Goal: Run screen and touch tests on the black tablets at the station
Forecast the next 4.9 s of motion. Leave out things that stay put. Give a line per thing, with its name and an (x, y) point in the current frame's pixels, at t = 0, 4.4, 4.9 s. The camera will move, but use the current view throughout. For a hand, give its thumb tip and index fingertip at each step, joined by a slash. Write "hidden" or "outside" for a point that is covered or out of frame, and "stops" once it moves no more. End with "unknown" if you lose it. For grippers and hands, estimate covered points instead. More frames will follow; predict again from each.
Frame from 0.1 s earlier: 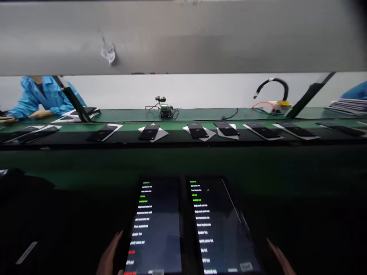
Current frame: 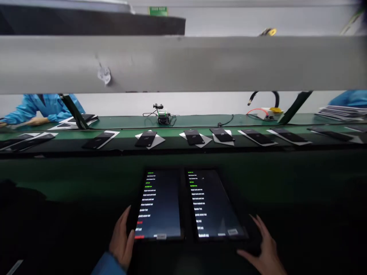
black tablet: (160, 204) (214, 170) (214, 170)
black tablet: (213, 203) hidden (257, 188)
right hand: (241, 244)/(258, 218) outside unknown

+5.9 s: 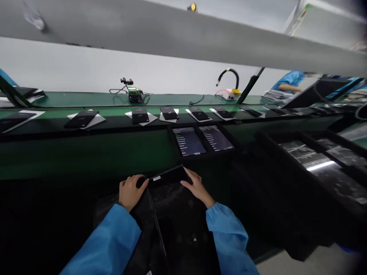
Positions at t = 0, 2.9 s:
black tablet with circle mark: (131, 233) (120, 244)
left hand: (146, 179)/(143, 176) (97, 209)/(89, 203)
right hand: (183, 179)/(184, 167) (170, 254)/(172, 231)

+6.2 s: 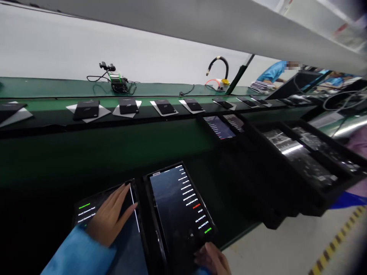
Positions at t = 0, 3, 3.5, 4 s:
black tablet with circle mark: (115, 237) (115, 237) (127, 264) (123, 265)
black tablet: hidden (190, 196) (184, 208) (186, 212)

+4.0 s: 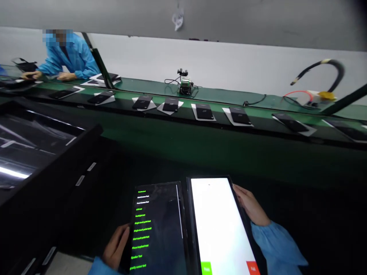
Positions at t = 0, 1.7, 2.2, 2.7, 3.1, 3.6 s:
black tablet with circle mark: (157, 233) (162, 211) (161, 210) stops
black tablet: (221, 229) (219, 209) stops
left hand: (128, 225)/(133, 222) (124, 246)/(128, 247) unknown
right hand: (230, 186)/(226, 183) (191, 253)/(186, 238) (180, 251)/(173, 240) (187, 189)/(185, 177) (148, 265)/(158, 260) (153, 254)/(163, 257)

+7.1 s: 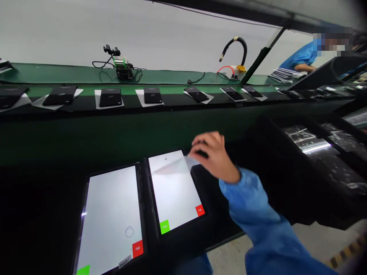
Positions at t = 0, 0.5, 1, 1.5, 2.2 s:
clear protective film: (171, 165) (159, 138) (164, 134) (170, 136) (169, 170)
right hand: (189, 155)/(191, 158) (170, 110)/(174, 111) (174, 111)/(178, 112) (185, 114)/(188, 116) (186, 181)/(188, 183)

